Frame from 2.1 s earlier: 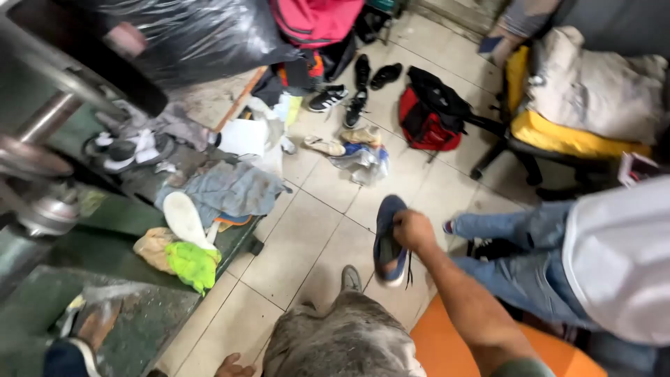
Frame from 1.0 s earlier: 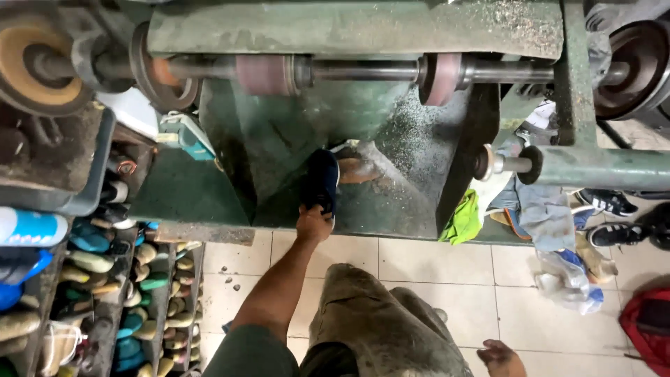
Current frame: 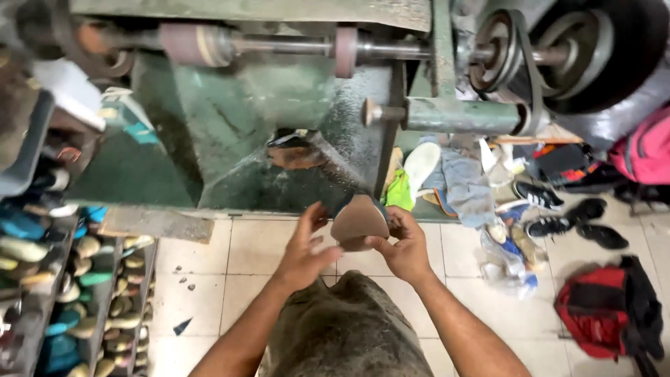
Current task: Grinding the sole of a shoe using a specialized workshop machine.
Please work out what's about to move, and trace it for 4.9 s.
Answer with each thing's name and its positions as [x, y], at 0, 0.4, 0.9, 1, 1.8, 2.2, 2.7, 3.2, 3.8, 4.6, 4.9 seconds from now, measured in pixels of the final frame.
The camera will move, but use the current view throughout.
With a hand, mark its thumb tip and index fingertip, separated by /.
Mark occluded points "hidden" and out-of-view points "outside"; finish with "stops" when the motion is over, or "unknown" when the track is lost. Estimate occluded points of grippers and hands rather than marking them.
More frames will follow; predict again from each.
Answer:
navy sneaker with brown ribbed sole: [358, 221] [351, 220] [358, 221] [361, 217] [371, 197] stops
left hand: [345, 250]/[318, 205] [347, 228]/[338, 195] [350, 213]/[333, 166] [354, 209]/[337, 161] [367, 179]/[345, 129] stops
right hand: [365, 239]/[381, 210] [360, 250]/[379, 208] [360, 237]/[379, 195] [363, 233]/[382, 190] [374, 207]/[393, 160] [374, 206]/[393, 158] [373, 207]/[391, 159] [372, 207]/[388, 160] [365, 204]/[384, 154] [375, 211]/[389, 161] [371, 206]/[387, 156]

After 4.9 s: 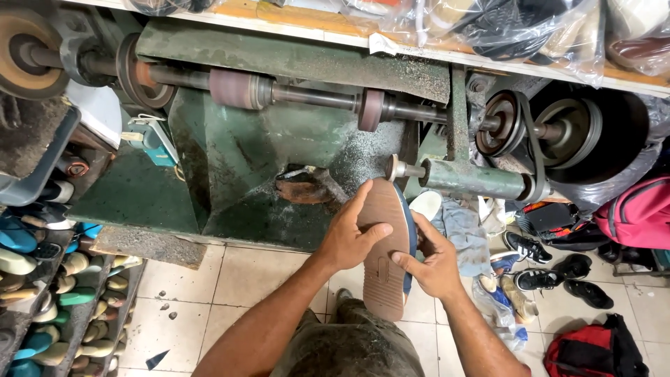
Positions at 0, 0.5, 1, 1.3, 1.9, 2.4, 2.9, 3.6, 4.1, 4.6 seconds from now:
navy sneaker with brown ribbed sole: [387, 247] [387, 247] [381, 250] [377, 253] [368, 253] [365, 251] [378, 252] [387, 246] [385, 248] [382, 250]
left hand: [390, 226]/[371, 178] [391, 227]/[371, 179] [388, 222]/[370, 175] [384, 222]/[370, 176] [382, 212]/[371, 173] [380, 206]/[370, 170] [386, 223]/[372, 182] [391, 232]/[373, 188] [390, 225]/[372, 181] [387, 225]/[372, 182]
right hand: [390, 254]/[408, 209] [391, 258]/[409, 211] [385, 257]/[404, 210] [382, 254]/[401, 208] [376, 246]/[397, 202] [373, 236]/[394, 197] [381, 255]/[403, 210] [391, 259]/[411, 215] [384, 255]/[405, 209] [382, 256]/[402, 209]

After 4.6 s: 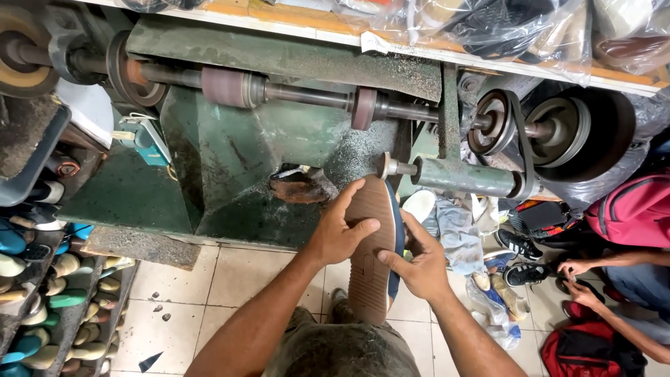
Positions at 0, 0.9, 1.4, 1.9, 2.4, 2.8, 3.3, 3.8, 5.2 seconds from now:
navy sneaker with brown ribbed sole: [374, 248] [357, 253] [357, 251] [357, 247] [359, 242] [356, 242] [360, 271] [361, 262] [365, 242]
left hand: [379, 223]/[365, 180] [373, 206]/[364, 174] [374, 197]/[364, 171] [375, 191]/[362, 167] [372, 181]/[360, 164] [373, 183]/[361, 164] [369, 225]/[355, 188] [360, 276]/[340, 223] [356, 271]/[352, 219]
right hand: [374, 254]/[394, 207] [387, 237]/[394, 199] [385, 230]/[393, 191] [382, 221]/[388, 187] [385, 211]/[389, 182] [385, 212]/[389, 181] [390, 263]/[395, 218] [391, 254]/[397, 211] [391, 211]/[390, 183]

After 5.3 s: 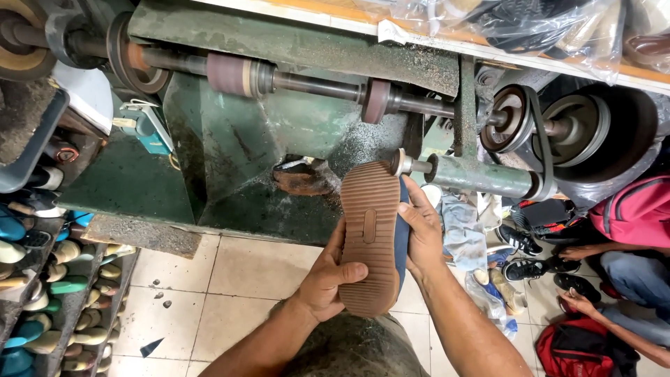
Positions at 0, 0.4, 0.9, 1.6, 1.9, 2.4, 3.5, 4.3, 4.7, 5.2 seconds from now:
navy sneaker with brown ribbed sole: [373, 238] [374, 231] [375, 223] [377, 210] [377, 204] [375, 193] [372, 179] [363, 193] [362, 243] [363, 244]
left hand: [363, 268]/[357, 213] [375, 266]/[356, 207] [375, 251]/[356, 198] [385, 231]/[361, 188] [388, 220]/[363, 180] [379, 206]/[363, 171] [372, 179]/[361, 159] [378, 204]/[344, 169] [349, 277]/[336, 220] [354, 282]/[341, 218]
right hand: [401, 206]/[400, 177] [403, 198]/[404, 175] [404, 193]/[402, 172] [405, 179]/[397, 169] [385, 173]/[379, 172] [396, 159]/[388, 150] [392, 158]/[394, 143] [384, 175]/[389, 158] [389, 231]/[401, 202] [393, 226]/[405, 196]

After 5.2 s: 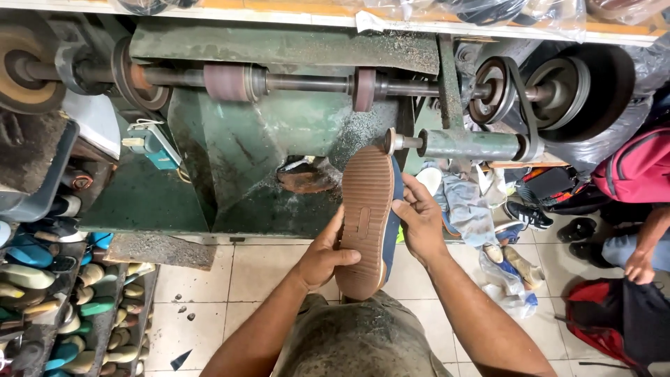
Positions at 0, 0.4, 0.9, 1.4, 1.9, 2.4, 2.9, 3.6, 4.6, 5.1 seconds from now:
navy sneaker with brown ribbed sole: [368, 222] [370, 221] [368, 206] [369, 223] [374, 198] [373, 182] [366, 162] [367, 165] [368, 160] [367, 159]
left hand: [364, 257]/[346, 201] [367, 257]/[348, 199] [363, 229]/[346, 183] [360, 258]/[343, 202] [368, 218]/[346, 178] [367, 189]/[349, 163] [356, 151]/[347, 141] [369, 183]/[363, 151] [364, 165]/[360, 145] [360, 162]/[356, 146]
right hand: [395, 201]/[403, 173] [396, 198]/[402, 171] [390, 175]/[391, 156] [394, 194]/[397, 168] [397, 163]/[392, 155] [398, 147]/[392, 165] [388, 145]/[388, 138] [365, 210]/[396, 180] [368, 190]/[395, 160] [371, 189]/[393, 157]

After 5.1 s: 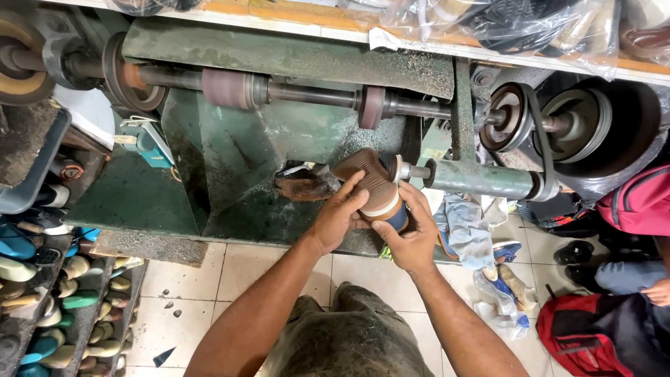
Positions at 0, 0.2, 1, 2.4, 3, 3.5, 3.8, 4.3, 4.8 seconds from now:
navy sneaker with brown ribbed sole: [373, 188] [371, 189] [365, 194] [372, 217] [372, 206] [367, 208] [368, 213] [370, 222] [367, 234]
left hand: [366, 191]/[362, 170] [364, 190]/[361, 172] [362, 197]/[354, 181] [364, 241]/[358, 202] [369, 227]/[371, 184] [371, 224]/[368, 181] [377, 224]/[369, 184] [382, 222]/[367, 187] [383, 222]/[365, 190]
right hand: [375, 221]/[401, 190] [378, 220]/[402, 189] [386, 214]/[398, 182] [395, 221]/[384, 188] [380, 220]/[393, 184] [383, 216]/[395, 180] [388, 213]/[395, 179] [393, 209]/[391, 182] [398, 205]/[389, 183]

